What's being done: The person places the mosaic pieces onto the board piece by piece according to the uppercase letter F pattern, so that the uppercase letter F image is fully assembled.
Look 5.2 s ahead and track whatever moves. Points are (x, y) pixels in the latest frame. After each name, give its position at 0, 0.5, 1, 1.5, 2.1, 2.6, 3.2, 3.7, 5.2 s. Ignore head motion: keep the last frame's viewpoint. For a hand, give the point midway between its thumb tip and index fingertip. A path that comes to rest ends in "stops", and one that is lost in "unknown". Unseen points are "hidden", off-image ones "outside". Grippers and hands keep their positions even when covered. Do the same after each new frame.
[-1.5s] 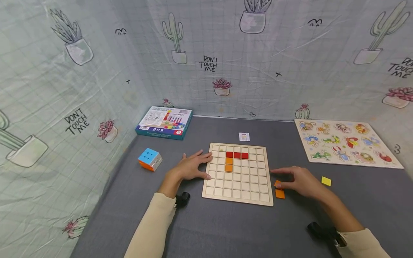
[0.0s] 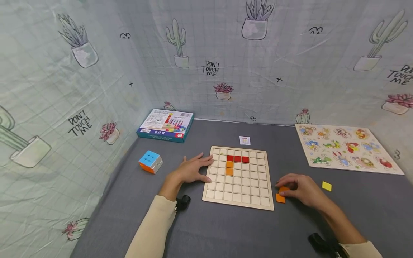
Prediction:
orange square tile: (283, 190) (278, 186) (265, 180) (244, 180) (229, 179) stops
right hand: (277, 191) (275, 185) (263, 180) (242, 181) (228, 181) (226, 181) (227, 182) (227, 183) (274, 190)

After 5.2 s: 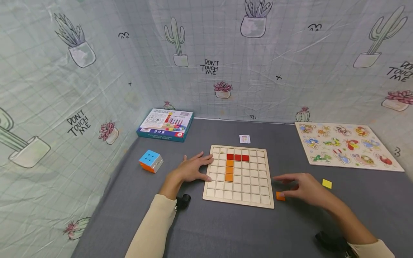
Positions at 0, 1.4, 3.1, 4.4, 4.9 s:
orange square tile: (280, 196) (280, 195) (230, 184) stops
right hand: (274, 189) (278, 198) (228, 186) (227, 190) (227, 190)

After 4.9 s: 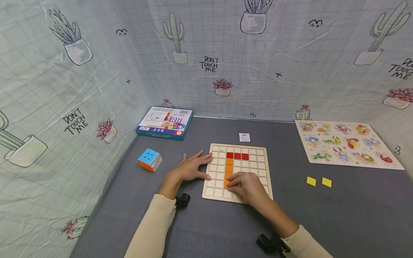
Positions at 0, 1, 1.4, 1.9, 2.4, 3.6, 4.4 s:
yellow square tile: (311, 181) (311, 181) (311, 181) (311, 181) (311, 181) (298, 174) (256, 170)
right hand: (226, 189) (240, 179) (275, 173) (305, 179) (307, 181) (294, 176) (255, 171)

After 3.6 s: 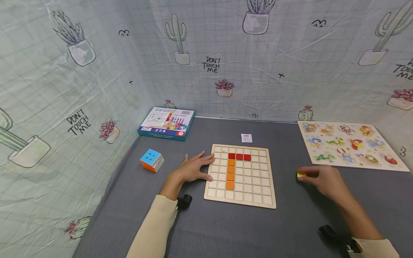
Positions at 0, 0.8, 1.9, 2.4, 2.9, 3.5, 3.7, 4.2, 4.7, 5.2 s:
yellow square tile: (301, 175) (259, 171) (239, 170) stops
right hand: (297, 178) (258, 172) (237, 172) (238, 172) (237, 172) (238, 173) (238, 173) (240, 172) (276, 168) (321, 171)

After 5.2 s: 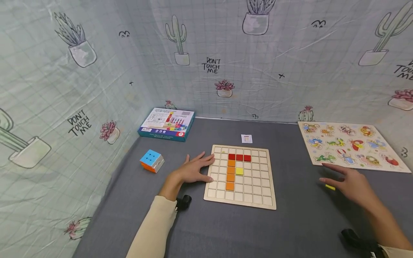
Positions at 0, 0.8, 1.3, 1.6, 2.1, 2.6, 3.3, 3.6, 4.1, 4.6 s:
yellow square tile: (330, 187) (330, 185) (330, 186) (330, 186) (314, 180) (282, 176) (251, 172) (247, 172) stops
right hand: (322, 172) (326, 182) (327, 186) (328, 186) (311, 180) (280, 177) (250, 172) (247, 172) stops

